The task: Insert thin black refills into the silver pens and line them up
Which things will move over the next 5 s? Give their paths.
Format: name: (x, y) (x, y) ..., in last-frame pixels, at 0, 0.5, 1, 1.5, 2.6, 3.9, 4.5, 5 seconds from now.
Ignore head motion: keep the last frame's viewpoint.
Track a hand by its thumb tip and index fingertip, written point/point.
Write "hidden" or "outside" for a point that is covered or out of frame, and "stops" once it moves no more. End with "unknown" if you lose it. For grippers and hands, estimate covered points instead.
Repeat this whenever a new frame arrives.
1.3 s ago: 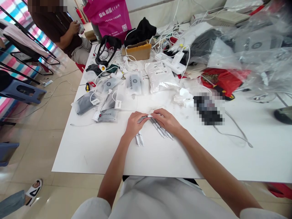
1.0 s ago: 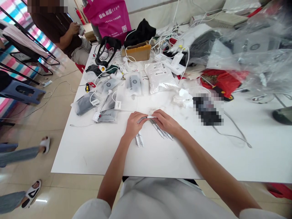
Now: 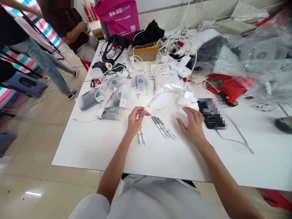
silver pen with grey grip: (149, 106) (148, 107) (144, 105) (147, 106) (146, 107) (163, 115) (180, 117) (176, 118)
left hand: (147, 111)/(146, 111) (149, 112)/(146, 113) (144, 109)/(145, 111) (145, 110)/(148, 109) (147, 110)/(148, 112) (158, 120)/(156, 117) (144, 109)/(144, 111) (157, 121)/(158, 116)
right hand: (177, 120)/(181, 110) (196, 132)/(202, 122) (197, 130)/(206, 122) (197, 130)/(208, 123) (196, 128)/(205, 124) (176, 106)/(174, 111) (200, 104)/(195, 116) (195, 107)/(190, 116)

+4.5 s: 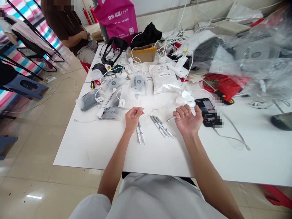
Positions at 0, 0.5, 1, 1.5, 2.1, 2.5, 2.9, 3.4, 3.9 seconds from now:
silver pen with grey grip: (178, 116) (174, 117) (165, 114) (168, 113) (161, 117) (141, 133) stops
left hand: (143, 108)/(143, 111) (156, 120)/(156, 115) (157, 120)/(157, 118) (117, 115)/(143, 106) (127, 105)/(130, 122) (128, 109)/(131, 121) (153, 115)/(155, 113) (187, 101)/(184, 100) (184, 99)/(184, 101)
right hand: (197, 103)/(192, 114) (192, 105)/(187, 114) (184, 106)/(177, 114) (191, 107)/(184, 113) (162, 118)/(158, 116) (145, 144)/(140, 134) (183, 128)/(182, 123) (184, 130)/(183, 126) (196, 128)/(199, 123)

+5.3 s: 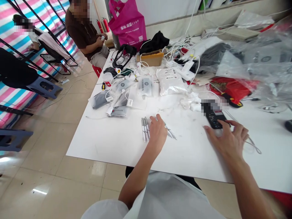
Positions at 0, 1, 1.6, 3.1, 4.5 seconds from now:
silver pen with grey grip: hidden (152, 111) (156, 116) (173, 113) (173, 113)
left hand: (160, 128)/(161, 119) (153, 109)/(153, 107) (158, 117)/(155, 117) (165, 118)/(163, 118) (163, 116)/(162, 118)
right hand: (206, 127)/(217, 121) (206, 126)/(217, 120) (193, 126)/(197, 119) (170, 113)/(171, 114) (169, 114)/(174, 115)

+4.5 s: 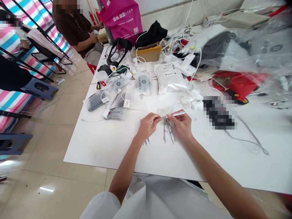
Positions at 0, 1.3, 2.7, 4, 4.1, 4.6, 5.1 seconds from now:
left hand: (162, 119)/(161, 120) (162, 117)/(160, 116) (158, 115)/(157, 113) (159, 116)/(158, 114) (158, 116)/(158, 114) (161, 117)/(159, 112) (157, 118)/(161, 114)
right hand: (168, 115)/(173, 116) (170, 114)/(174, 111) (173, 112)/(177, 110) (172, 113)/(175, 111) (171, 113)/(174, 111) (170, 113)/(173, 112) (168, 115)/(172, 113)

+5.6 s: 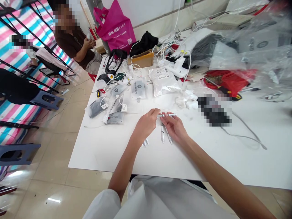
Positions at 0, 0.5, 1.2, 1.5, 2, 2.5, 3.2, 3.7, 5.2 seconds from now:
left hand: (155, 118)/(164, 113) (156, 117)/(155, 115) (156, 117)/(157, 116) (156, 118)/(155, 117) (155, 118)/(156, 116) (156, 118)/(154, 115) (157, 119)/(156, 116) (156, 120)/(153, 118) (155, 117)/(154, 114)

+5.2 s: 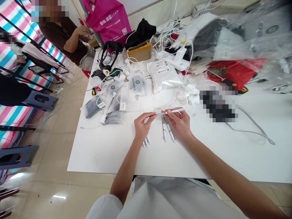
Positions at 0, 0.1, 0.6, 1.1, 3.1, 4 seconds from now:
silver pen with grey grip: (170, 112) (171, 112) (172, 112) (171, 112) (168, 113) (164, 115)

